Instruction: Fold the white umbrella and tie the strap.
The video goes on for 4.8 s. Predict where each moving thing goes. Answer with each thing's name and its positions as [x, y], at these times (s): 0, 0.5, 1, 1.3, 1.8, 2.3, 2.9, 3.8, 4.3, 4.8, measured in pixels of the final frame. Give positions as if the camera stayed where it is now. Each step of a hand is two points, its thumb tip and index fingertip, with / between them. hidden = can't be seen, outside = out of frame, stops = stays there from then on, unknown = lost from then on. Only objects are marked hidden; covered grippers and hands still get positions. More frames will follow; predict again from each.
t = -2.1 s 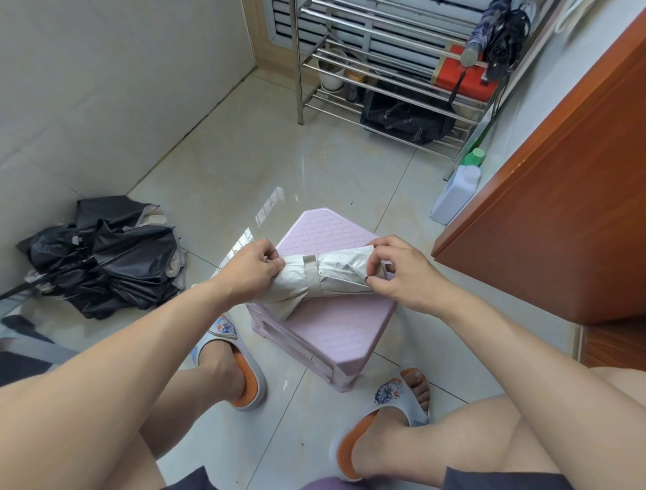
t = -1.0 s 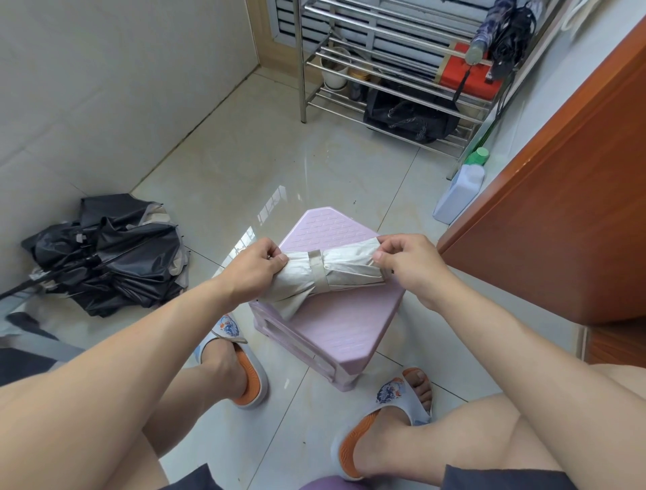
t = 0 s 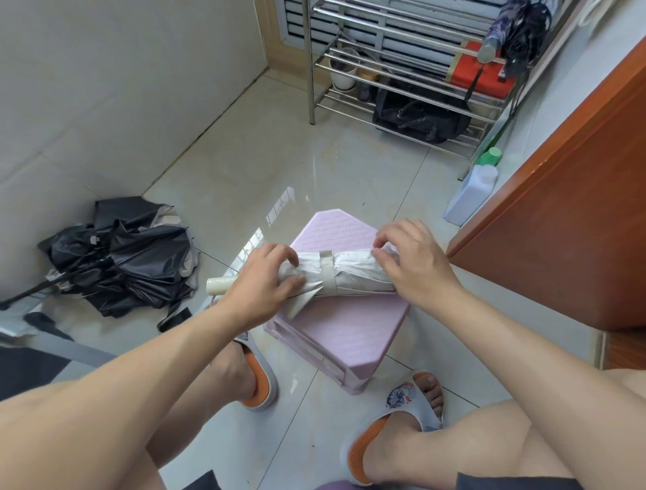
white folding umbrella: [327, 274] [325, 272] [326, 271] [321, 273] [325, 280] [326, 281] [327, 282] [332, 263] [333, 244] [350, 253]
left hand: [302, 274]/[296, 265] [277, 254]/[278, 259] [285, 257]/[285, 263] [277, 257]/[276, 265] [288, 265]/[286, 270] [287, 265]/[283, 272] [285, 269]/[286, 264] [318, 316]/[317, 265] [312, 263]/[316, 217] [264, 223]/[286, 236]
right hand: [375, 252]/[378, 251] [369, 285]/[380, 281] [376, 273]/[383, 278] [370, 271]/[379, 281] [321, 259]/[323, 256] [329, 259]/[330, 261] [328, 260]/[337, 252] [352, 277]/[354, 231] [374, 255]/[366, 237] [428, 305]/[408, 302]

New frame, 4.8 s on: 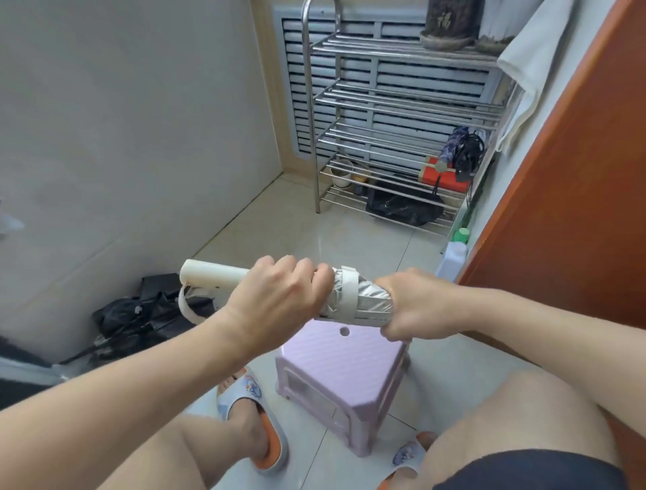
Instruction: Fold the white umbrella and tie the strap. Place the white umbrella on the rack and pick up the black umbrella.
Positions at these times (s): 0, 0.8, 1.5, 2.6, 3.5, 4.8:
white folding umbrella: [341, 295] [331, 285] [311, 285] [337, 270] [386, 163] [432, 145]
left hand: [291, 279]/[304, 286] [262, 298]/[268, 290] [327, 299]/[356, 231] [289, 293]/[276, 273] [345, 185]/[351, 182] [312, 222]/[316, 221]
right hand: [391, 328]/[377, 324] [390, 331]/[396, 283] [363, 330]/[371, 313] [374, 291]/[387, 265] [390, 194]/[395, 202] [412, 164]/[418, 177]

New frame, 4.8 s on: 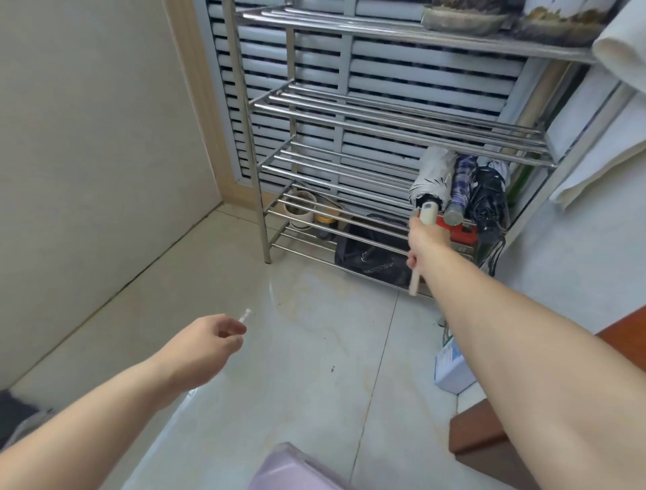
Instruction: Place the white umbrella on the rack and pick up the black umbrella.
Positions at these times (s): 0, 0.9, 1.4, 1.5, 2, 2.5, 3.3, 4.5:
left hand: [237, 335]/[247, 329] outside outside outside outside unknown
right hand: [411, 217]/[418, 236] outside outside outside unknown

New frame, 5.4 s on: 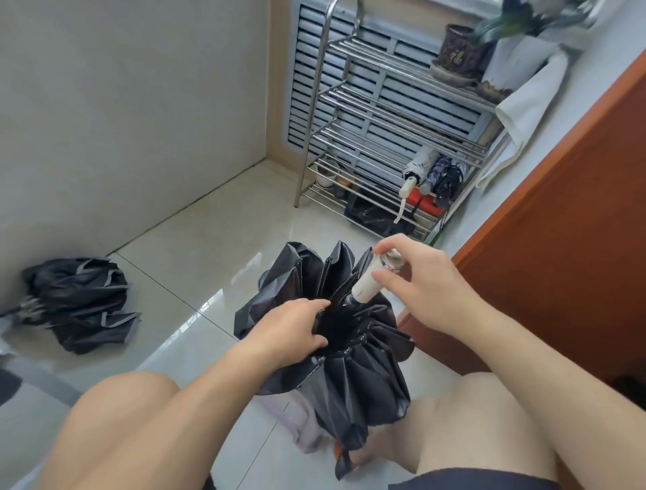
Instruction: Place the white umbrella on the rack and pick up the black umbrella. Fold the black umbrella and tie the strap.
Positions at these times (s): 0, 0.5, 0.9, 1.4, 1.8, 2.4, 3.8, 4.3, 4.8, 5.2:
black umbrella with white handle: [336, 331] [323, 342] [291, 300] [307, 328] [300, 330] [294, 317] [299, 320] [294, 318] [296, 319] [301, 319]
left hand: [326, 334]/[333, 294] [257, 314]/[239, 295] [248, 302]/[248, 304] [271, 351]/[272, 349] [262, 311]/[262, 318] [262, 262]/[265, 258] [254, 264]/[264, 264] [249, 270]/[260, 269] [249, 267]/[258, 264] [258, 274]/[263, 257]
right hand: [375, 268]/[373, 251] [366, 265]/[372, 266] [384, 307]/[379, 299] [394, 361]/[402, 336] [325, 315]/[303, 293] [275, 351]/[300, 302] [308, 309]/[307, 310] [307, 309]/[316, 306] [334, 290]/[336, 300] [317, 311]/[326, 300]

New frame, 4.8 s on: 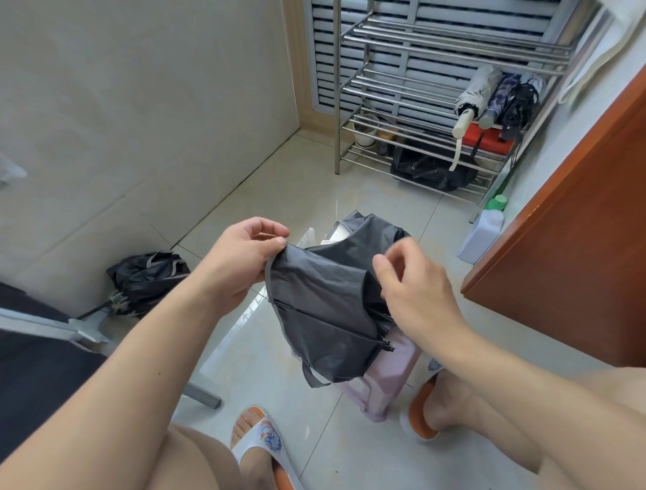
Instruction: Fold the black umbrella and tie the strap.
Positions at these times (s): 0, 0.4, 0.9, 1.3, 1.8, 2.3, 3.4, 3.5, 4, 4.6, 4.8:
black umbrella with white handle: [338, 293] [344, 292] [351, 294] [349, 297] [349, 299] [356, 294] [350, 293] stops
left hand: [280, 241]/[288, 237] [291, 248]/[293, 229] [288, 281]/[315, 260] [292, 317]/[295, 318] [298, 318]/[300, 316] [347, 270]/[338, 279] [308, 241]/[319, 239] [312, 242]/[320, 237] [289, 284]/[295, 284] [282, 351]/[276, 331] [294, 352]/[293, 341]
right hand: [377, 256]/[382, 267] [360, 282]/[368, 268] [363, 297]/[372, 299] [406, 262]/[403, 269] [390, 256]/[378, 241] [406, 255]/[402, 250] [379, 280]/[382, 254] [381, 271]/[381, 261] [381, 289]/[384, 295] [377, 336]/[362, 327] [397, 332]/[388, 330]

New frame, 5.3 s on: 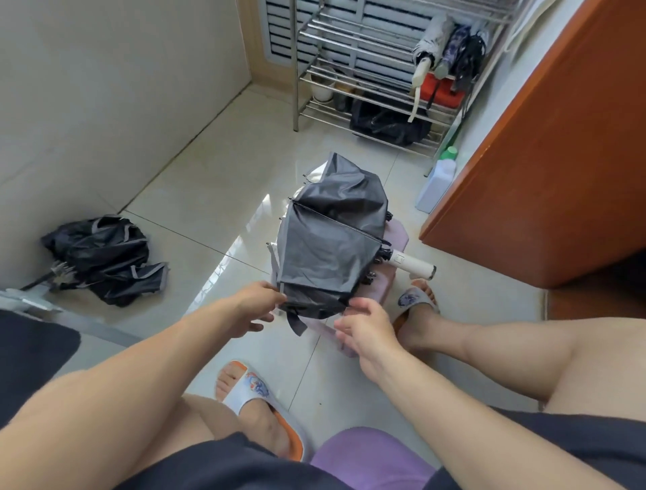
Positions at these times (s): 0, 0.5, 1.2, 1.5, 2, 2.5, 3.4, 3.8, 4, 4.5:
left hand: [285, 296]/[283, 295] [279, 302]/[277, 305] [268, 297]/[274, 305] [268, 294]/[269, 300] [277, 300]/[277, 303] [272, 301]/[277, 304] [269, 301]/[271, 306] [265, 315]/[268, 321] [271, 306]/[261, 296] [284, 195]/[291, 191]
right hand: [338, 325]/[346, 304] [352, 294]/[356, 286] [353, 294]/[354, 293] [351, 279]/[356, 276] [357, 277]/[365, 283] [336, 303]/[333, 297] [340, 300]/[337, 300] [350, 334]/[355, 321] [395, 256]/[393, 251] [373, 182]/[373, 177]

